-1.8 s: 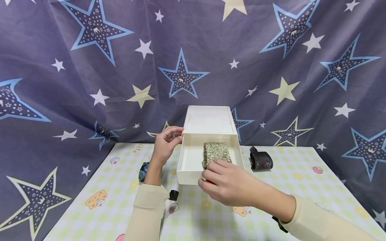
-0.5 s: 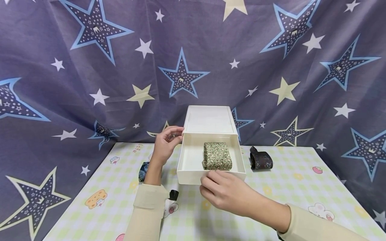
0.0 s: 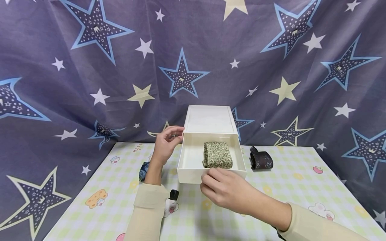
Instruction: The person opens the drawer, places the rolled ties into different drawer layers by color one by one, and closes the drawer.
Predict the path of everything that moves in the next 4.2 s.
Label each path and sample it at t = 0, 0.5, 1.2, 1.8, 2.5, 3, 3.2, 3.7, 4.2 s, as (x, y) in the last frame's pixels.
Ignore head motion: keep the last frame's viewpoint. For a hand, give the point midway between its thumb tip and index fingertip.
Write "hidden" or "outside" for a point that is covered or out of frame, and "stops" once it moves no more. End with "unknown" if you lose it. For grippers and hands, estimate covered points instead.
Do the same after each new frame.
green floral rolled tie: (218, 155) (218, 153) (218, 152) (218, 150) (217, 148) (217, 147) stops
right hand: (201, 183) (201, 180) (201, 178) (202, 174) (202, 172) (201, 170) (201, 170) (202, 168) (201, 167)

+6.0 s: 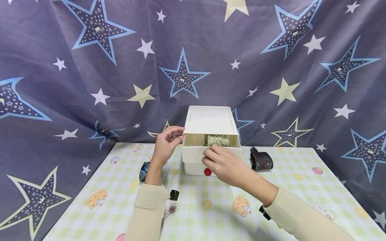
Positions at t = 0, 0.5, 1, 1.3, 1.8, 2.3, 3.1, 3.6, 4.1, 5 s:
right hand: (203, 159) (203, 158) (202, 155) (201, 154) (203, 153) (202, 151) (201, 149) stops

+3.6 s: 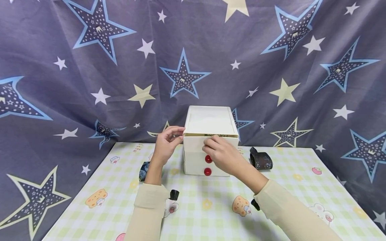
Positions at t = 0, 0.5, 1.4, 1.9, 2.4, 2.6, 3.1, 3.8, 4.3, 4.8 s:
right hand: (201, 148) (201, 148) (201, 146) (201, 145) (201, 145) (201, 145) (201, 146) (202, 152) (200, 160) (202, 161)

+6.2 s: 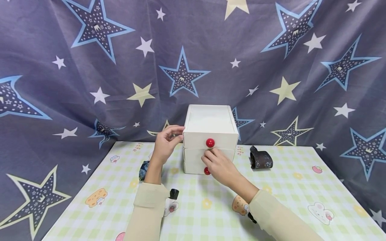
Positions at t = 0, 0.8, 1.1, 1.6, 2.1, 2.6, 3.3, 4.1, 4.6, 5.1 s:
white drawer with red knob: (209, 156) (210, 157) (209, 157) (209, 158) (209, 159) (209, 160) (209, 161) (209, 162) stops
right hand: (201, 158) (201, 159) (201, 160) (200, 162) (200, 164) (201, 166) (200, 167) (201, 169) (201, 172) (200, 173)

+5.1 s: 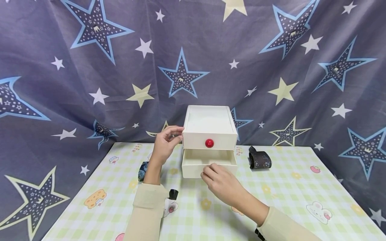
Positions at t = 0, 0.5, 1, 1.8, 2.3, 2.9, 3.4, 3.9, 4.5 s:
white drawer with red knob: (209, 164) (209, 165) (209, 167) (209, 168) (209, 169) (209, 172) stops
right hand: (200, 173) (200, 175) (200, 178) (200, 182) (201, 185) (202, 189) (200, 194) (197, 195) (214, 170)

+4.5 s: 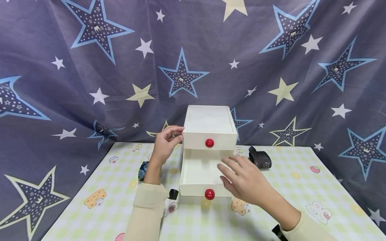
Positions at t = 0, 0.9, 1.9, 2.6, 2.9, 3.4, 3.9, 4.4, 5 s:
dark brown patterned rolled tie: (261, 159) (261, 159) (259, 159) (259, 159) (258, 159) (257, 158) (258, 158) (261, 154) (264, 146)
right hand: (214, 170) (251, 148) (253, 156) (252, 159) (250, 157) (250, 158) (247, 160) (250, 154) (253, 149)

